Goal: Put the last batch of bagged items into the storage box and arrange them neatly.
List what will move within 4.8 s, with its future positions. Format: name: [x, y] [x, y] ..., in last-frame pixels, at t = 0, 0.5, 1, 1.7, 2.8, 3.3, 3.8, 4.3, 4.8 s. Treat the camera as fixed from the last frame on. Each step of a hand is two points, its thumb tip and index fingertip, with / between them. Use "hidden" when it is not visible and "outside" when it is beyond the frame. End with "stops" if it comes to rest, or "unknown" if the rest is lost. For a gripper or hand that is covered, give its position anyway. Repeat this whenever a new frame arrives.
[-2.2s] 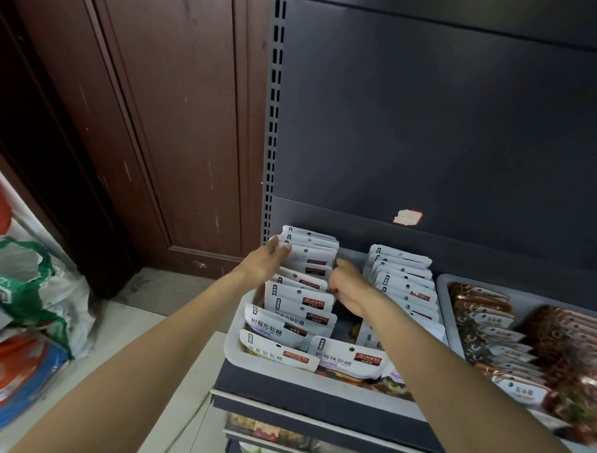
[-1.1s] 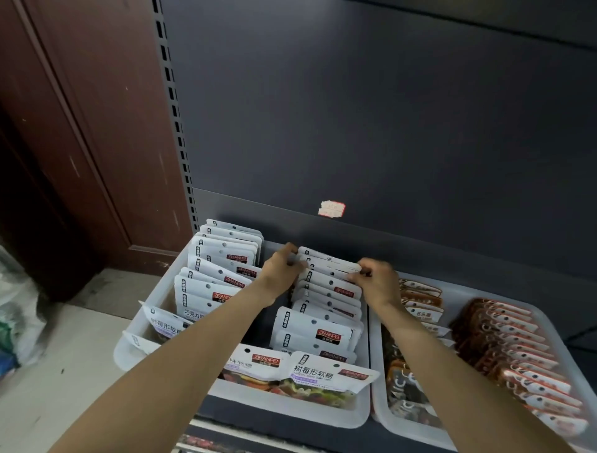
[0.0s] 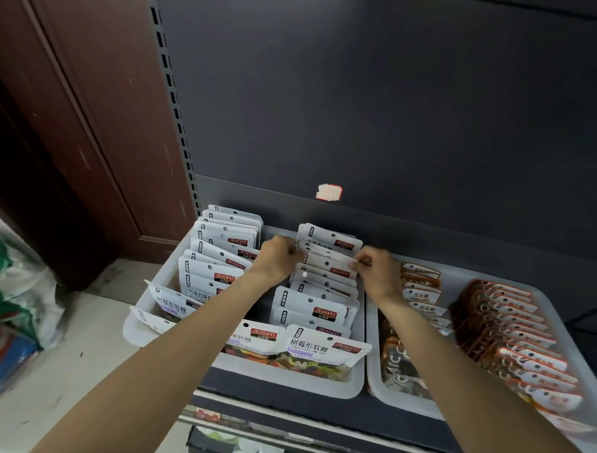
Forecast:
row of white candy pouches with chocolate toffee: [323, 278] [323, 279] [323, 277] [323, 275] [317, 285] [319, 279] [317, 284] stops
left hand: [303, 249]/[299, 250] [293, 268]/[295, 264] [292, 250]/[292, 255] [308, 226]/[305, 208] [291, 279]/[292, 279] [291, 272]/[294, 273] [281, 292]/[287, 272] [283, 291]/[283, 283] [279, 308]/[302, 271]
right hand: [348, 260]/[349, 261] [347, 271]/[352, 257] [346, 277]/[350, 273] [346, 248]/[359, 222] [342, 289]/[339, 288] [348, 282]/[350, 254] [341, 301]/[349, 285] [343, 301]/[342, 297] [342, 318]/[327, 286]

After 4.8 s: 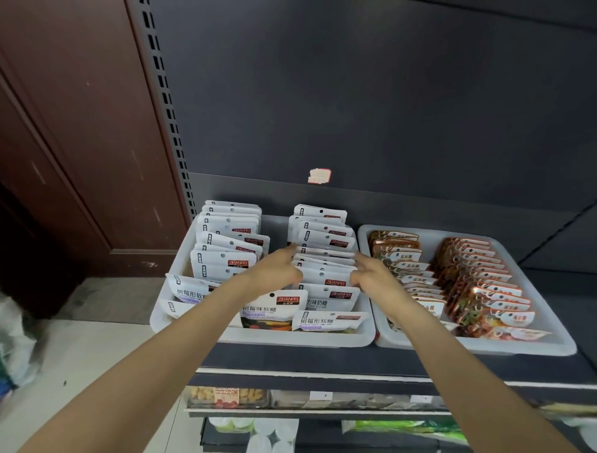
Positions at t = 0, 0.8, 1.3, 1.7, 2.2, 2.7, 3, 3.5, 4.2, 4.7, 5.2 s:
white raspberry gummy pouch: [275, 307] [300, 302] [286, 305] [258, 303] [204, 295] [211, 285] [211, 289] [209, 296] [214, 293] [219, 294] [219, 294]
row of white candy pouches with star gummies: [228, 241] [228, 241] [228, 241] [228, 241] [228, 241] [228, 241] [228, 241] [228, 241] [228, 241] [230, 256] [223, 254]
left hand: [296, 280]/[308, 247] [296, 276]/[306, 277] [267, 273]/[286, 276] [231, 287]/[244, 274] [188, 326]/[181, 258] [187, 306]/[179, 253] [173, 305]/[177, 278] [168, 305]/[179, 304] [166, 297]/[183, 296] [171, 271]/[188, 250] [169, 276]/[179, 277]
right hand: [350, 281]/[333, 256] [332, 310]/[334, 280] [323, 320]/[337, 274] [272, 305]/[271, 281] [221, 285]/[219, 287] [236, 293]/[232, 292] [238, 285]/[236, 275] [221, 285]/[217, 288] [231, 292]/[223, 288] [253, 275]/[255, 258] [242, 247]/[234, 247]

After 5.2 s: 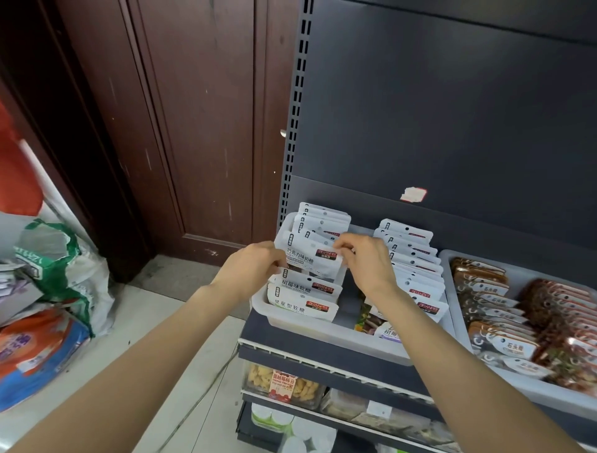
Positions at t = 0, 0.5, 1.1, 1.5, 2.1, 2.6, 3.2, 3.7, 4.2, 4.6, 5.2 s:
row of white candy pouches with star gummies: [313, 252] [316, 252] [314, 248] [317, 249] [315, 249] [317, 247] [318, 246] [314, 243] [314, 243] [318, 244] [316, 239]
left hand: [275, 262]/[282, 265] [287, 272]/[302, 249] [291, 267]/[290, 255] [294, 267]/[300, 257] [297, 269]/[298, 256] [305, 266]/[305, 244] [298, 270]/[303, 262] [296, 266]/[306, 243] [303, 264]/[307, 249] [308, 270]/[309, 243] [313, 274]/[318, 236]
right hand: [342, 248]/[333, 247] [333, 267]/[328, 265] [332, 246]/[328, 245] [337, 253]/[337, 256] [335, 254]/[329, 249] [326, 247]/[325, 249] [332, 258]/[331, 248] [319, 251]/[319, 251] [329, 237]/[322, 230] [335, 250]/[330, 246] [336, 222]/[331, 223]

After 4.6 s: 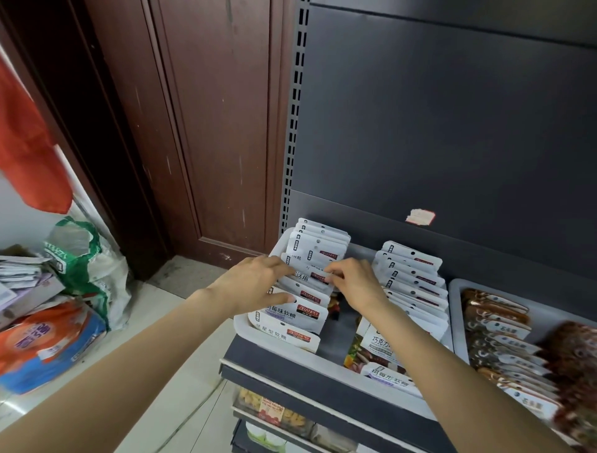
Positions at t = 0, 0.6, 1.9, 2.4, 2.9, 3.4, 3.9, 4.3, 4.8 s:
row of white candy pouches with star gummies: [312, 264] [309, 260] [311, 262] [318, 261] [314, 263] [314, 263] [302, 275] stops
left hand: [294, 294]/[300, 264] [298, 299]/[308, 257] [301, 241]/[295, 221] [315, 250]/[321, 231] [313, 232]/[318, 215] [309, 231]/[316, 215] [269, 261]/[281, 268] [258, 276]/[259, 265] [271, 310]/[265, 273]
right hand: [327, 274]/[324, 268] [331, 244]/[326, 243] [335, 254]/[338, 242] [338, 258]/[335, 271] [330, 253]/[338, 234] [334, 255]/[346, 233] [321, 274]/[343, 271] [316, 297]/[342, 280] [304, 311]/[336, 300]

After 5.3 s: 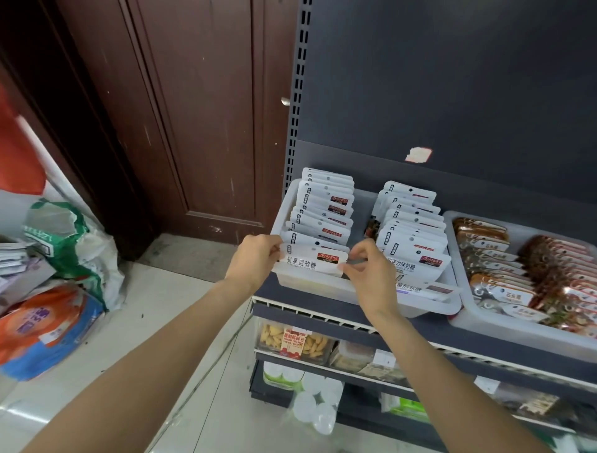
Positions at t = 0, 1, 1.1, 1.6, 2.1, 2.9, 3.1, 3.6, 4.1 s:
left hand: [274, 251]/[277, 255] [283, 230]/[288, 232] [279, 233]/[284, 236] [275, 234]/[279, 236] [284, 225]/[288, 228] [289, 200]/[286, 191] [293, 180]/[295, 188] [312, 183]/[304, 168] [313, 182]/[306, 163]
right hand: [341, 263]/[349, 256] [351, 255]/[346, 258] [350, 257]/[346, 258] [339, 239]/[335, 235] [351, 232]/[347, 234] [341, 206]/[350, 210] [346, 189]/[345, 204] [337, 198]/[349, 194] [332, 190]/[345, 184]

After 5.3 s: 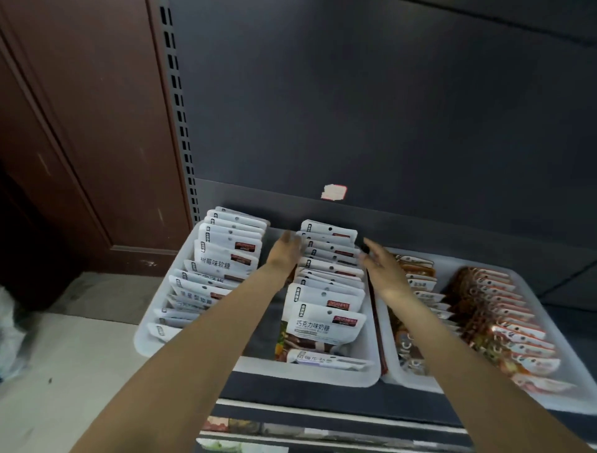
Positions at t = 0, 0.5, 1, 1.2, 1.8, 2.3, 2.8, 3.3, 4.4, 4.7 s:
left hand: [301, 252]/[290, 240] [300, 226]/[314, 242] [301, 227]/[312, 241] [302, 224]/[310, 239] [311, 235]/[309, 220] [307, 233]/[311, 219] [307, 230]/[307, 230] [302, 235]/[305, 234] [310, 224]/[315, 221] [302, 228]/[305, 214]
right hand: [359, 249]/[362, 236] [342, 243]/[343, 240] [353, 245]/[350, 239] [355, 243]/[349, 232] [359, 247]/[350, 231] [360, 239]/[351, 220] [357, 230]/[353, 229] [358, 239]/[351, 235] [359, 237]/[355, 233] [358, 235]/[354, 232]

